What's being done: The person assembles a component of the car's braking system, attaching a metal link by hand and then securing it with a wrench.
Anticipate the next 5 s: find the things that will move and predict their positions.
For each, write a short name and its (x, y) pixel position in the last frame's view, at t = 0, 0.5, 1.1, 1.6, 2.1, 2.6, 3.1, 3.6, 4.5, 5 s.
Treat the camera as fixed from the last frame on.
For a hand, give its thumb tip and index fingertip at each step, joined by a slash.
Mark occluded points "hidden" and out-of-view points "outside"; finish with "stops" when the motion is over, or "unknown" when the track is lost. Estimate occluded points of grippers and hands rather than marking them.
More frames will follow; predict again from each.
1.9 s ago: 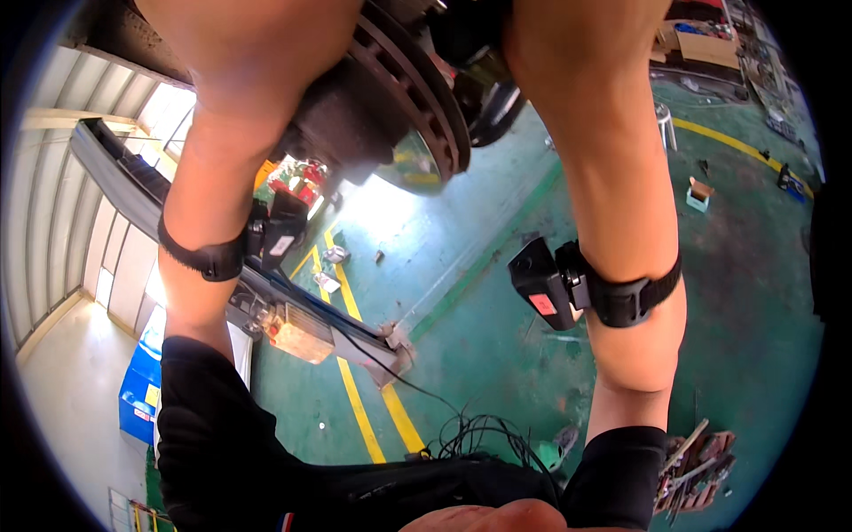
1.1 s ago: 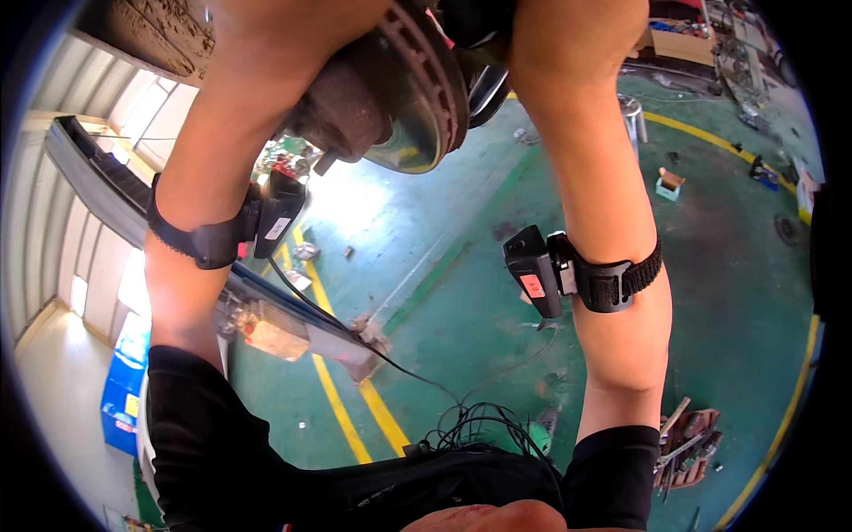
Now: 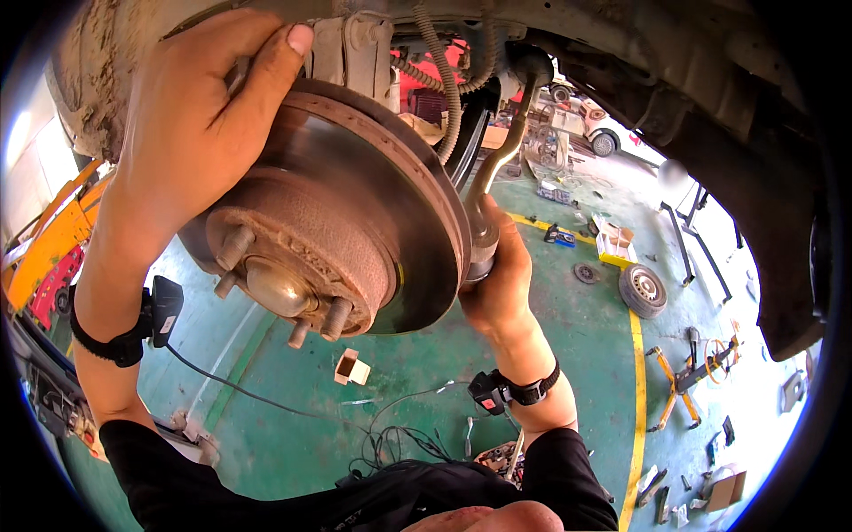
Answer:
brake disc and hub assembly: (330, 223) (332, 214) (314, 225) (314, 225) (314, 225) (323, 228) (334, 200) (350, 189) (331, 233) (334, 223)
metal tie rod link with ball joint: (481, 223) (480, 225) (477, 216) (477, 216) (477, 216) (477, 216) (477, 216) (477, 216) (477, 216) (483, 204)
steel slip-joint pliers: hidden hidden (161, 272) (392, 409) (421, 430) (567, 266) (547, 127) (519, 119) (485, 262) (511, 219)
left hand: (308, 25)/(272, 54) (295, 36)/(258, 68) (92, 178)/(144, 179) (375, 366)/(391, 386) (423, 392)/(426, 405) (167, 184)/(211, 178) (239, 94)/(264, 109) (248, 103)/(287, 113) (215, 86)/(239, 108) (193, 104)/(225, 104)
right hand: (500, 200)/(450, 196) (506, 216)/(447, 231) (440, 348)/(430, 363) (406, 418)/(392, 412) (398, 442)/(396, 440) (544, 254)/(529, 276) (510, 104)/(509, 125) (493, 111)/(501, 125) (500, 204)/(483, 221) (527, 175)/(498, 185)

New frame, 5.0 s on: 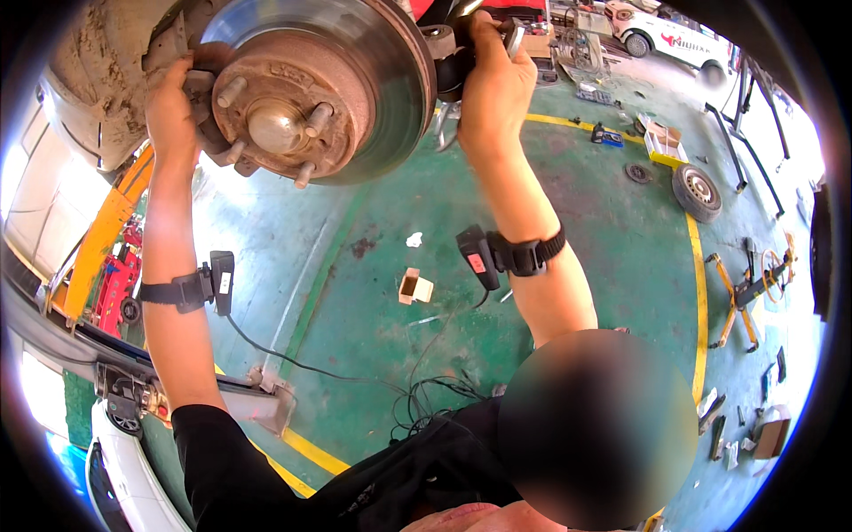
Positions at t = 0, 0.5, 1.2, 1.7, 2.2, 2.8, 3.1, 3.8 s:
brake disc and hub assembly: (309, 90) (311, 93) (313, 92) (305, 97) (298, 96) (269, 92) (256, 83) (264, 86)
metal tie rod link with ball joint: (446, 47) (450, 49) (454, 51) (440, 52) (433, 58) stops
steel slip-joint pliers: (486, 60) (458, 33) (568, 57) (533, 81) (499, 105) (491, 283) (500, 283) (557, 289)
left hand: (187, 61)/(215, 53) (194, 58)/(219, 59) (188, 59)/(212, 53) (186, 61)/(205, 63) (165, 72)/(177, 60) (434, 91)/outside (442, 66)/outside (407, 22)/outside
right hand: (484, 15)/(463, 33) (388, 92)/(428, 18) (543, 23)/(524, 31) outside (535, 54)/(522, 69) (505, 240)/(496, 243) (508, 239)/(494, 238) (577, 213)/(536, 237)

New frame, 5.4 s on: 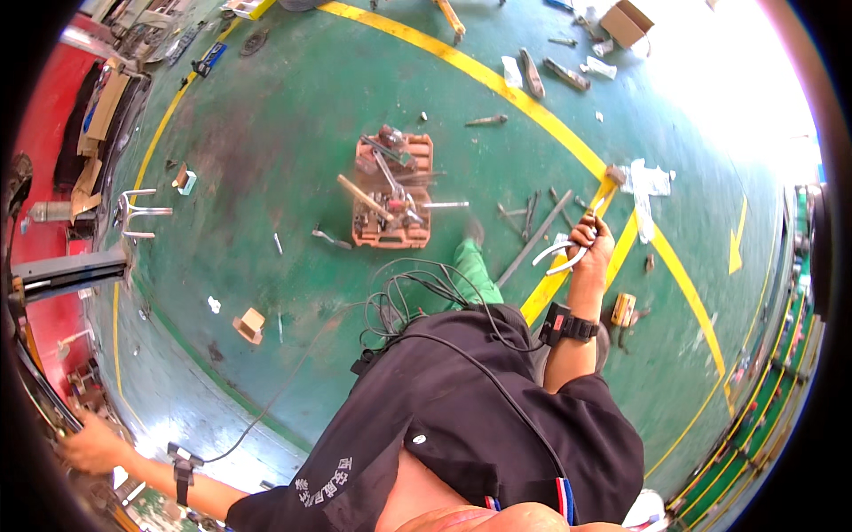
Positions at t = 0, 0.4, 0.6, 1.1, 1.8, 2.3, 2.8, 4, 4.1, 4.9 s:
steel slip-joint pliers: (575, 246) (615, 135) (606, 103) (577, 4) outside hidden hidden (505, 36) (513, 58) (520, 362)
small metal nut: hidden hidden hidden hidden hidden outside outside outside (505, 23) (409, 382)
left hand: (76, 383)/(66, 403) (284, 267)/(263, 272) (344, 270)/(334, 280) (368, 50)/(358, 56) (457, 97)/(447, 108) (492, 64)/(498, 77) (497, 66)/(503, 76) (507, 19)/(510, 32) (512, 36)/(510, 54) (503, 354)/(524, 339)
right hand: (598, 215)/(592, 216) (622, 92)/(616, 95) (610, 64)/(602, 67) outside outside outside outside outside/(501, 4) (488, 10)/(518, 40) (398, 383)/(403, 392)

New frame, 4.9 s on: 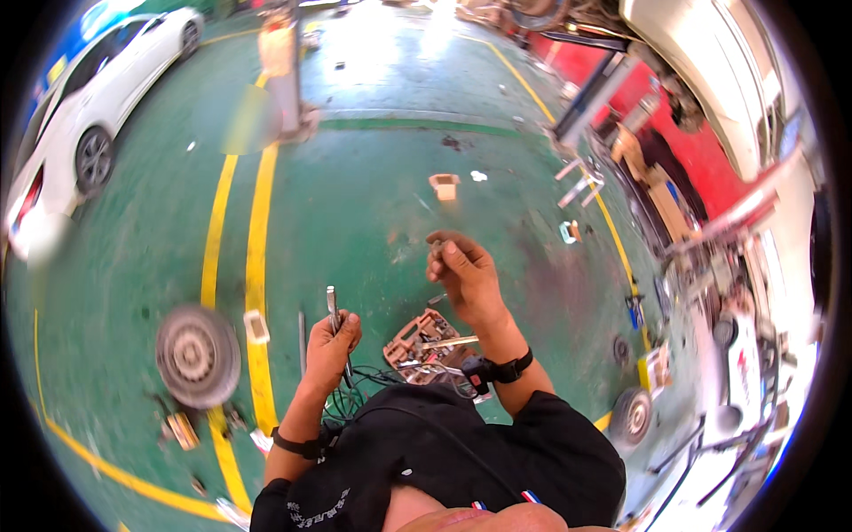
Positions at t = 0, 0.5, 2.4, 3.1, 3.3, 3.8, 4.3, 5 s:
steel slip-joint pliers: (335, 319) (332, 201) (605, 18) (605, 17) (604, 13) (602, 16) (580, 5) outside
small metal nut: (438, 249) (559, 128) hidden hidden hidden hidden hidden hidden
left hand: (356, 315)/(348, 337) (349, 200)/(338, 217) (584, 12)/(601, 11) (588, 10)/(589, 7) (585, 7)/(586, 4) (585, 10)/(588, 4) (579, 3)/outside outside
right hand: (450, 244)/(432, 239) (565, 128)/(558, 125) (607, 27)/(604, 23) (617, 37)/(606, 32) (614, 35)/(604, 29) (613, 34)/(603, 30) (605, 25)/(595, 20) (612, 29)/(598, 21)

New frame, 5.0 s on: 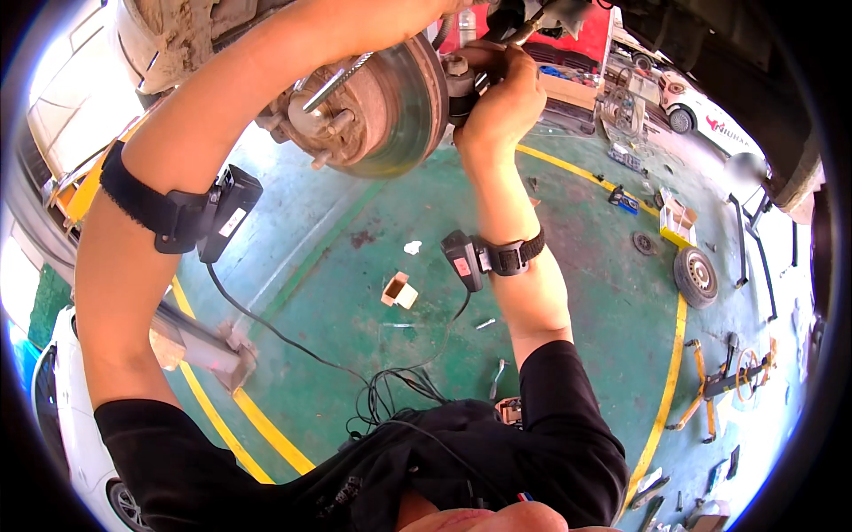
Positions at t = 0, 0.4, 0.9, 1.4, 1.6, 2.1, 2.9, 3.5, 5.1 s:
brake disc and hub assembly: (359, 104) (359, 104) (359, 104) (359, 104) (359, 104) (370, 111) (371, 103) (390, 110) (382, 112)
metal tie rod link with ball joint: (462, 88) (465, 86) (466, 87) (472, 88) (460, 88) (471, 91) (462, 90) (480, 93) (473, 88)
steel slip-joint pliers: (343, 77) (345, 78) (344, 80) (348, 79) (335, 82) outside outside outside outside
small metal nut: hidden hidden hidden hidden hidden hidden (479, 79) hidden (467, 57)
right hand: (517, 46)/(473, 42) (505, 49)/(469, 45) (502, 52)/(468, 48) (517, 59)/(483, 49) (488, 49)/(448, 44) (536, 64)/(506, 42) (495, 47)/(472, 56) (534, 80)/(480, 48) (502, 67)/(464, 48)

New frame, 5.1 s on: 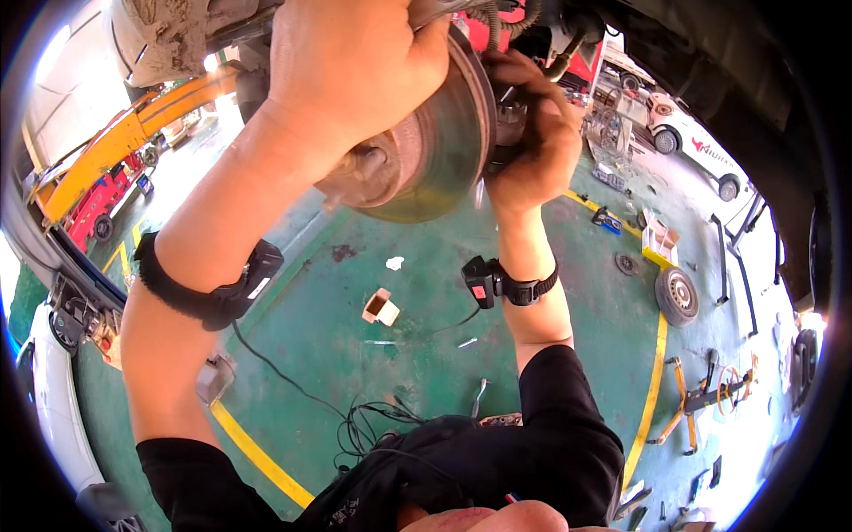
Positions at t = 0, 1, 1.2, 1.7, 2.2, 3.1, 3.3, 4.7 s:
small metal nut: (507, 96) (502, 94) (501, 94) (501, 91) (494, 107) (493, 106) (498, 106) (501, 116)
right hand: (545, 113)/(504, 84) (519, 103)/(477, 96) (515, 98)/(481, 96) (512, 96)/(483, 96) (501, 96)/(484, 96) (490, 96)/(493, 95) (495, 98)/(485, 97) (534, 125)/(537, 72)

